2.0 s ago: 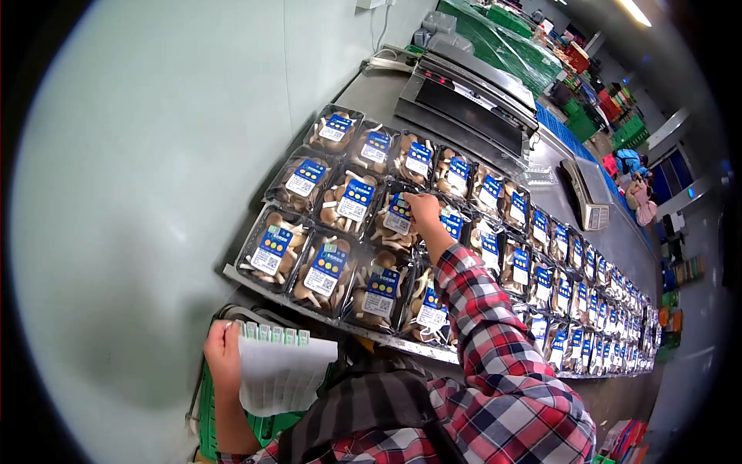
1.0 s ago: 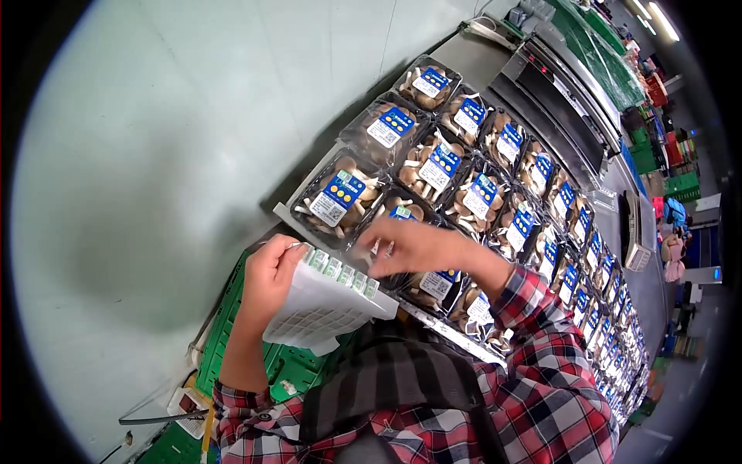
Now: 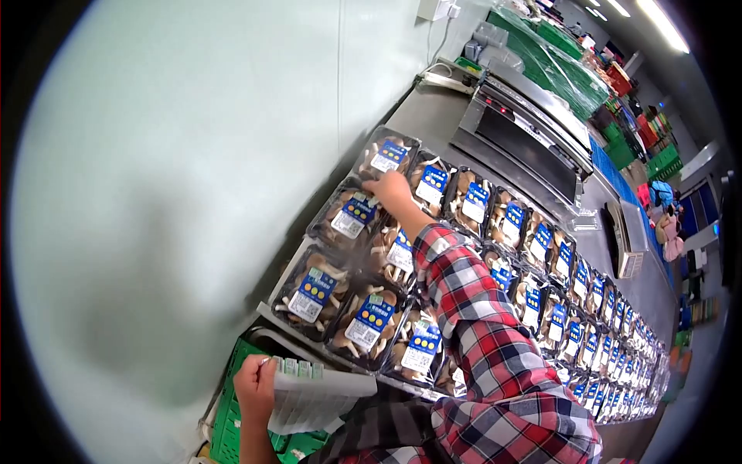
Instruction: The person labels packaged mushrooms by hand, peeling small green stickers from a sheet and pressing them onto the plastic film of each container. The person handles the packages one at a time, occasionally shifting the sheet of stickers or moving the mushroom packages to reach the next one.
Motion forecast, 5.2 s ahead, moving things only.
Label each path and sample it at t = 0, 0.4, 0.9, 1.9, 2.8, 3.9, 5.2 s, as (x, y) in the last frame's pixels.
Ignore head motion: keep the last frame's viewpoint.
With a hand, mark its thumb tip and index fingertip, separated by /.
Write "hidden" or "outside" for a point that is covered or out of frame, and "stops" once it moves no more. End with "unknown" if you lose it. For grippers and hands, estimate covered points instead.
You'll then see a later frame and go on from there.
sheet of small green stickers: (314, 392) (314, 378) (320, 354) (352, 368) (366, 376) (431, 405) (519, 319)
left hand: (271, 362)/(269, 366) (274, 349)/(273, 350) (295, 319)/(293, 322) (324, 326)/(320, 331) (337, 333)/(333, 337) (419, 398)/(412, 388) (487, 359)/(509, 349)
right hand: (365, 183)/(380, 185) (392, 136)/(400, 136) (341, 281)/(332, 268) (434, 159)/(437, 168) (484, 187)/(490, 180) (516, 215)/(520, 214) (564, 336)/(548, 323)

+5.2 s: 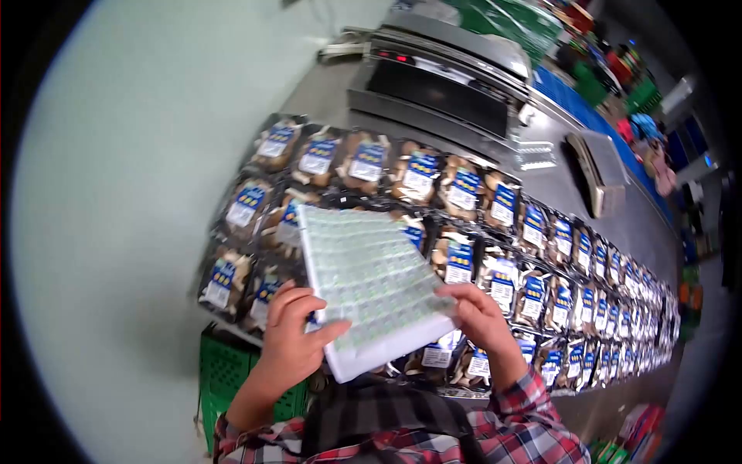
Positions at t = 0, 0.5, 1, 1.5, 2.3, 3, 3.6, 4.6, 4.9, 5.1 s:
sheet of small green stickers: (371, 288) (368, 303) (454, 324) (511, 309) (464, 362) (398, 310) (401, 305) (425, 321) (440, 318) (461, 322)
left hand: (327, 334)/(347, 324) (331, 346)/(332, 325) (394, 355)/(395, 328) (460, 365)/(445, 330) (419, 326)/(410, 325) (365, 251)/(362, 260) (364, 252)/(363, 257) (399, 264)/(395, 267) (426, 267)/(422, 270) (458, 280)/(449, 281)
right hand: (457, 306)/(439, 289) (415, 337)/(419, 311) (491, 352)/(503, 331) (538, 342)/(549, 320) (516, 335)/(515, 317) (512, 199)/(511, 205) (539, 199)/(544, 199) (505, 257)/(504, 238) (492, 270)/(493, 254) (489, 308)/(488, 290)

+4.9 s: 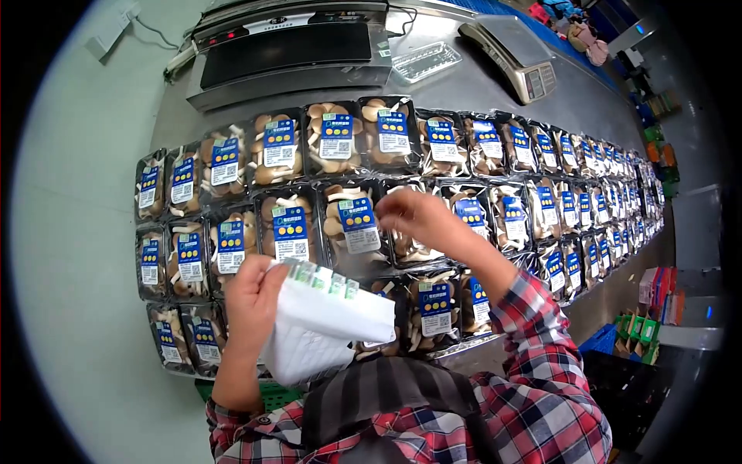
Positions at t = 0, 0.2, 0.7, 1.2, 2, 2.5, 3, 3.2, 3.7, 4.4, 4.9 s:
sheet of small green stickers: (325, 319) (347, 319) (373, 332) (377, 339) (417, 368) (525, 344) (487, 341) (473, 335) (462, 298) (490, 224) (465, 271)
left hand: (282, 269)/(279, 275) (324, 270)/(316, 273) (367, 274)/(359, 279) (358, 280)/(353, 286) (414, 316)/(407, 320) (527, 290)/(514, 297) (468, 310)/(475, 296) (448, 303)/(454, 292) (413, 284)/(424, 265) (473, 289)/(507, 267) (454, 322)/(448, 311)
right hand: (386, 226)/(383, 204) (377, 289)/(373, 264) (478, 215)/(480, 219) (488, 225)/(497, 225) (524, 271)/(528, 256) (540, 302)/(534, 289) (521, 198)/(521, 200) (501, 197)/(509, 193) (477, 118)/(483, 109) (550, 225)/(544, 219) (519, 260)/(509, 249)

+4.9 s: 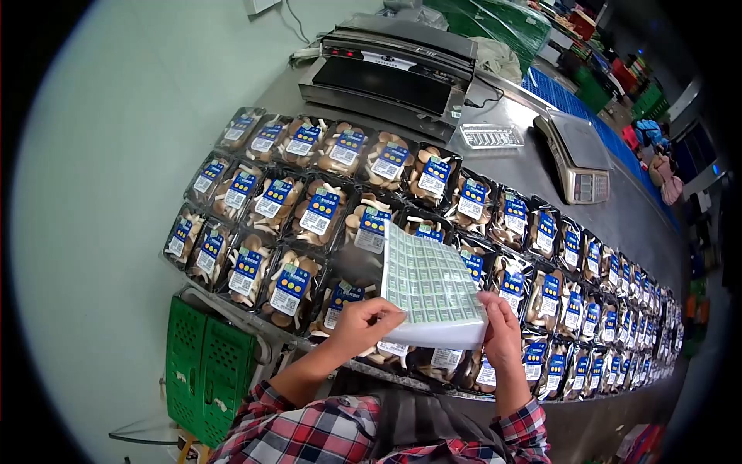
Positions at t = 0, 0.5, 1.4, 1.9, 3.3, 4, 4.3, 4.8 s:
sheet of small green stickers: (431, 287) (530, 303) (511, 342) (463, 317) (490, 345) (511, 369) (508, 369) (539, 372)
left hand: (400, 320)/(401, 310) (467, 347)/(475, 320) (496, 306)/(485, 305) (445, 272)/(441, 273) (491, 299)/(487, 299) (524, 334)/(516, 330) (526, 335)/(520, 333) (541, 337)/(538, 334)
right hand: (487, 306)/(483, 295) (551, 347)/(561, 326) (546, 329)/(547, 321) (543, 222)/(544, 228) (543, 341)/(550, 330) (541, 363)/(544, 361) (569, 356)/(562, 362) (582, 293)/(584, 294)

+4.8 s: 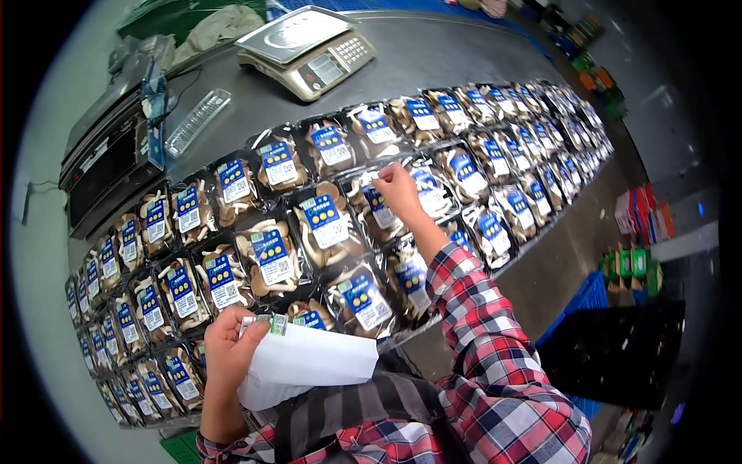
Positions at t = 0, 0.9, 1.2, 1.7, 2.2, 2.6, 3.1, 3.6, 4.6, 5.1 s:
sheet of small green stickers: (301, 360) (318, 289) (322, 287) (326, 290) (328, 284) (318, 295) (315, 308) (341, 307) (449, 220) (447, 210)
left hand: (263, 323)/(254, 325) (274, 260)/(279, 269) (283, 247)/(294, 256) (279, 251)/(293, 259) (281, 245)/(291, 255) (276, 262)/(290, 268) (288, 293)/(287, 283) (294, 310)/(288, 291) (410, 285)/(420, 271) (415, 278)/(402, 249)
right hand: (373, 180)/(383, 176) (321, 128)/(322, 113) (300, 237)/(302, 227) (321, 213)/(323, 212) (312, 222)/(315, 216) (363, 115)/(372, 113) (411, 151)/(415, 140) (424, 186)/(425, 172) (481, 219)/(466, 206) (490, 228)/(486, 203)

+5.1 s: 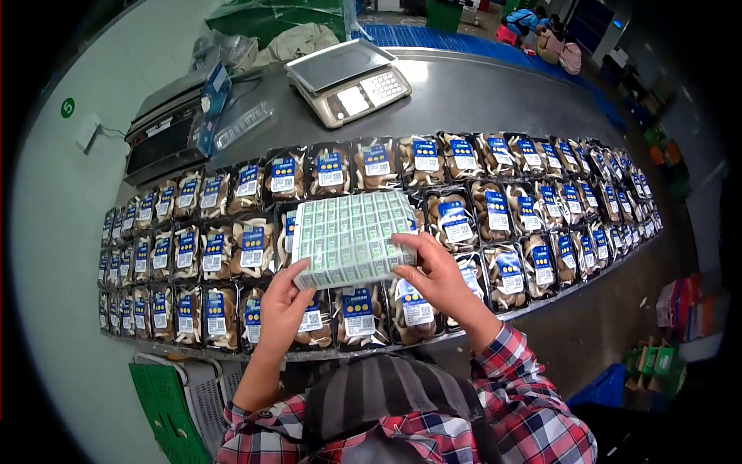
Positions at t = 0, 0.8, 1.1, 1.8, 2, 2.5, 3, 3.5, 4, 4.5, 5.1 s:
sheet of small green stickers: (354, 239) (329, 309) (332, 303) (305, 293) (313, 287) (338, 261) (351, 242) (350, 243) (350, 242) (370, 231) (390, 243)
left hand: (312, 290)/(306, 261) (293, 263)/(288, 264) (304, 245)/(300, 253) (272, 237)/(271, 243) (279, 231)/(277, 237) (304, 209)/(301, 215) (334, 205)/(332, 208) (326, 203)/(323, 205) (322, 210)/(318, 209) (348, 202)/(347, 201) (381, 205)/(379, 213)
right hand: (398, 269)/(396, 242) (370, 288)/(371, 278) (376, 278)/(380, 273) (451, 264)/(467, 259) (454, 269)/(466, 259) (442, 200)/(440, 187) (381, 222)/(379, 209) (402, 166)/(405, 169) (426, 134)/(440, 127) (457, 139)/(459, 124) (394, 210)/(398, 201)

